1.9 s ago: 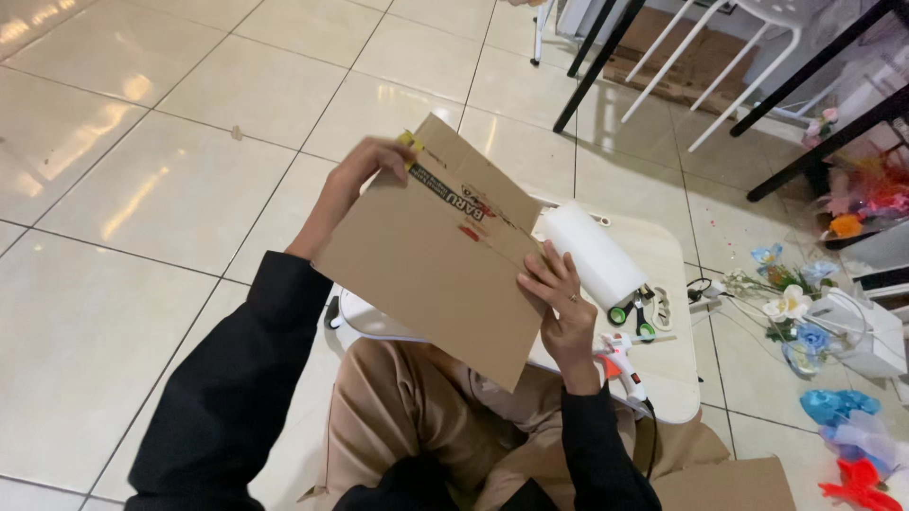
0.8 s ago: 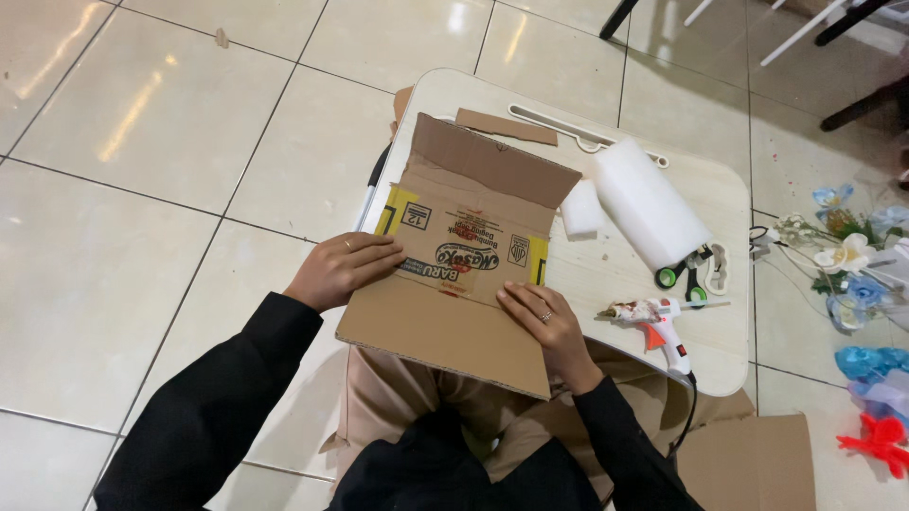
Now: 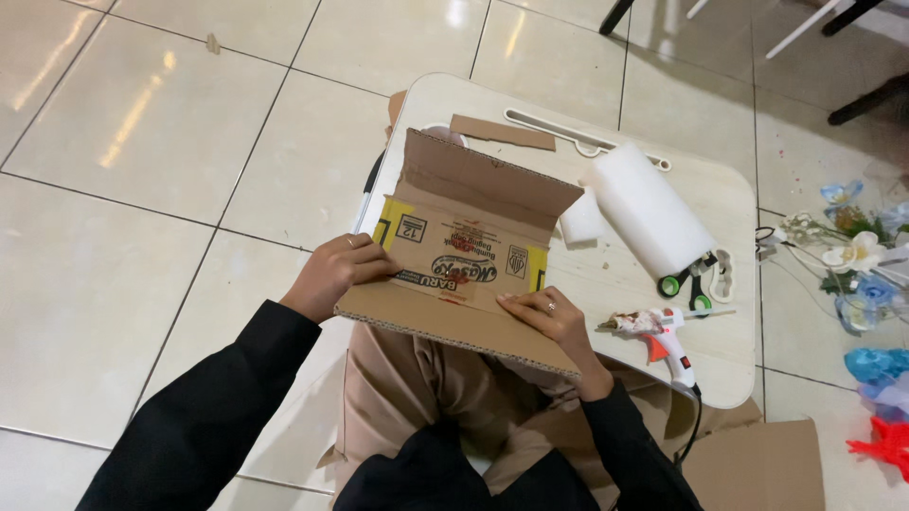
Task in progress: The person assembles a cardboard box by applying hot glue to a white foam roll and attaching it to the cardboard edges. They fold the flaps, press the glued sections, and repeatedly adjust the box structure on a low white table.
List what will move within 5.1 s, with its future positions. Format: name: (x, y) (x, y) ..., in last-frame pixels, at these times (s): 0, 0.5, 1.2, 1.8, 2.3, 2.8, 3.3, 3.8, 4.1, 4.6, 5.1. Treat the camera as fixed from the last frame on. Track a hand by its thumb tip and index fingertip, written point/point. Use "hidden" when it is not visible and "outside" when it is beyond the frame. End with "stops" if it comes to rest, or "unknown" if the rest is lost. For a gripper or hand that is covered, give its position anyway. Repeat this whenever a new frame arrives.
folded printed cardboard sheet: (462, 255) (483, 224) (484, 236) (484, 231) (480, 235) (478, 231) (477, 233) (456, 235) (457, 237) (462, 245) (472, 234)
small white foam block: (579, 220) (579, 220) (579, 220) (579, 220) (579, 220) (579, 220) (579, 220) (575, 206) (611, 206) hidden hidden
left hand: (397, 274)/(391, 273) (403, 264)/(390, 251) (390, 262)/(379, 251) (408, 231)/(399, 212) (423, 202)/(398, 214) (415, 199)/(387, 210) (412, 200)/(392, 212) (365, 217)/(366, 220) (365, 217)/(366, 223) (371, 211)/(370, 221) (399, 182)/(381, 205)
right hand: (508, 318)/(500, 302) (511, 297)/(524, 263) (514, 277)/(527, 284) (528, 264)/(553, 261) (514, 281)/(537, 281) (522, 264)/(543, 262) (530, 291)/(543, 272) (569, 222)/(586, 213) (599, 219)/(629, 205) (524, 325)/(517, 303) (510, 330)/(506, 318)

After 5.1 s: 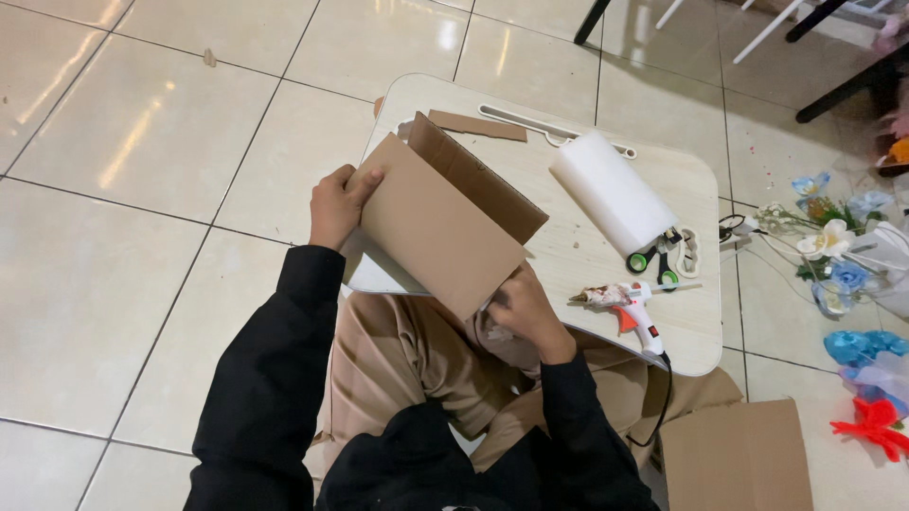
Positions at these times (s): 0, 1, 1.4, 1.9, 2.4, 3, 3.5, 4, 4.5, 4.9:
folded printed cardboard sheet: (447, 216) (444, 212) (441, 217) (428, 206) (442, 194) (455, 196) (471, 192) (473, 196) (451, 196) (450, 195)
small white foam block: hidden (489, 287) (493, 270) (451, 282) (457, 257) (444, 264) (456, 269) stops
left hand: (378, 169)/(363, 193) (384, 156)/(367, 176) (365, 197)/(352, 179) (422, 287)/(379, 238) (389, 250)/(383, 245) (407, 278)/(390, 217) (407, 272)/(421, 205) (437, 248)/(403, 201) (470, 288)/(470, 268) (462, 288)/(453, 256)
right hand: (484, 304)/(481, 294) (456, 303)/(510, 260) (457, 302)/(502, 258) (438, 300)/(478, 271) (471, 282)/(488, 256) (466, 286)/(471, 256) (469, 280)/(473, 265) (468, 282)/(468, 259) (471, 286)/(474, 261) (512, 284)/(547, 270)

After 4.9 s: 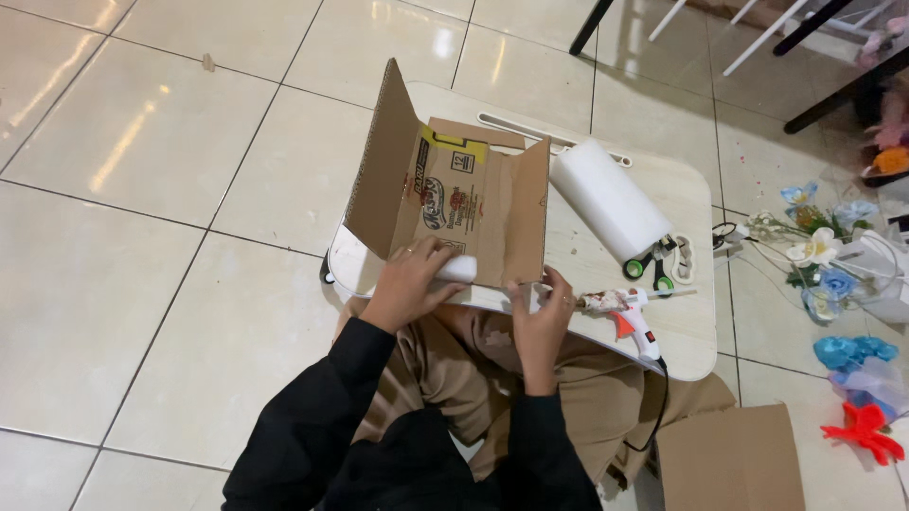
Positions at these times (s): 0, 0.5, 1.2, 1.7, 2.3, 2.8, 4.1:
folded printed cardboard sheet: (452, 196) (444, 192) (422, 185) (413, 185) (417, 183) (417, 178) (428, 180)
left hand: (464, 288)/(454, 256) (448, 281)/(457, 253) (452, 277)/(452, 260) (456, 258)/(440, 214) (444, 232)/(442, 220) (451, 255)/(449, 239) (461, 233)/(456, 219)
right hand: (512, 284)/(547, 270) (492, 268)/(510, 272) (467, 238)/(498, 200) (463, 234)/(495, 200) (463, 232)/(492, 199) (467, 230)/(499, 197) (456, 270)/(462, 221)

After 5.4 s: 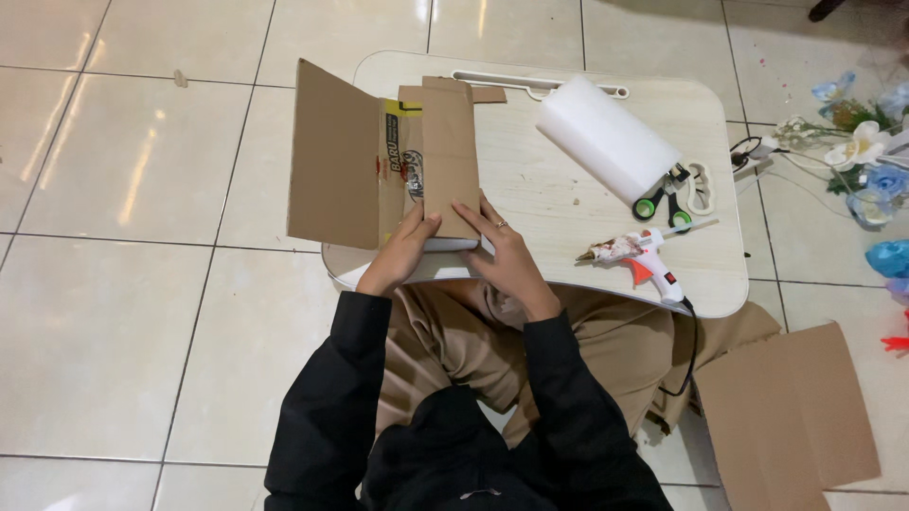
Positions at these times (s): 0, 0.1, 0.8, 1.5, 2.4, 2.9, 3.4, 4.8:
folded printed cardboard sheet: (401, 163) (401, 161) (398, 165) (398, 169) (436, 151) (428, 160) (448, 156) (453, 167)
small white foam block: (450, 244) (452, 242) (439, 243) (427, 243) stops
left hand: (451, 203)/(439, 186) (450, 204)/(438, 187) (431, 217)/(419, 175) (397, 253)/(363, 260) (413, 246)/(415, 230) (372, 176)/(367, 145) (438, 165)/(408, 133) (452, 189)/(408, 141)
right hand: (467, 255)/(455, 205) (469, 259)/(455, 206) (438, 211)/(453, 167) (436, 218)/(454, 178) (436, 219)/(454, 177) (438, 219)/(453, 177) (434, 214)/(456, 174) (483, 213)/(504, 169)

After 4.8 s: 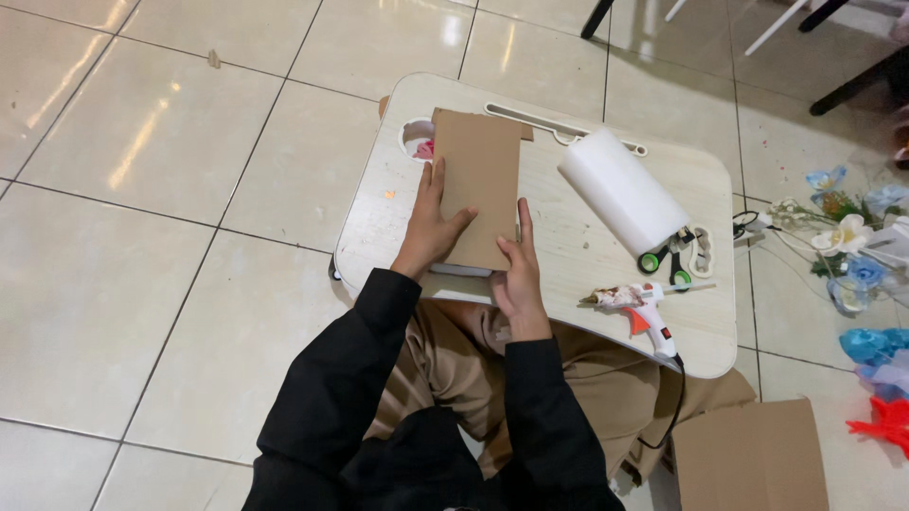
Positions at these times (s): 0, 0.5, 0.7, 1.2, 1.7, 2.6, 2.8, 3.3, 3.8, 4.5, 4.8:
folded printed cardboard sheet: (474, 190) (475, 188) (473, 188) (476, 190) (478, 192) (479, 191) (476, 186) (462, 189) (454, 187) stops
small white foam block: (460, 270) (460, 270) (460, 270) (460, 270) (460, 270) (460, 270) (460, 270) (460, 270) (464, 249) (495, 317) (522, 325)
left hand: (473, 211)/(439, 159) (473, 211)/(439, 157) (471, 210)/(439, 155) (473, 211)/(446, 153) (473, 210)/(445, 155) (472, 207)/(445, 153) (469, 197)/(442, 152) (378, 257)/(350, 227) (453, 267)/(459, 235) (483, 316)/(492, 293) (509, 340)/(505, 306)
right hand: (499, 239)/(524, 201) (508, 167)/(528, 153) (515, 168)/(523, 149) (506, 181)/(528, 156) (527, 137)/(511, 151) (530, 158)/(518, 168) (519, 209)/(507, 206) (475, 266)/(517, 218) (521, 277)/(539, 249) (616, 325)/(654, 325) (605, 346)/(650, 327)

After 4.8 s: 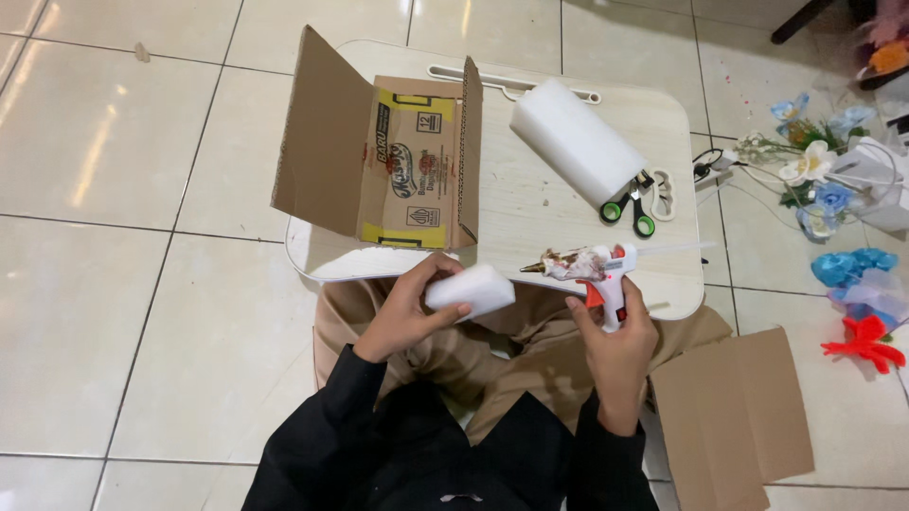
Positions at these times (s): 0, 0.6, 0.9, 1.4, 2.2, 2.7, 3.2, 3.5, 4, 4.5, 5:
small white foam block: (470, 292) (478, 280) (473, 277) (469, 272) (474, 268) (475, 269) (472, 265) (471, 265) (470, 256) (466, 251) (460, 249)
white hot glue gun: (592, 271) (584, 271) (584, 270) (583, 271) (574, 284) (577, 272) (570, 283) (575, 279) (567, 290) (563, 295) (558, 298)
left hand: (469, 309)/(462, 276) (476, 299)/(468, 271) (473, 297)/(465, 269) (468, 296)/(458, 266) (470, 289)/(460, 260) (470, 290)/(463, 262) (466, 284)/(457, 260) (466, 284)/(458, 258) (465, 275)/(457, 252) (461, 268)/(457, 238) (455, 263)/(451, 230)
right hand: (569, 303)/(612, 279) (571, 297)/(599, 271) (571, 296)/(601, 271) (575, 298)/(596, 273) (552, 308)/(574, 291) (561, 298)/(582, 275) (554, 310)/(576, 287) (542, 305)/(577, 282) (552, 315)/(571, 293) (539, 322)/(560, 313) (534, 326)/(557, 312)

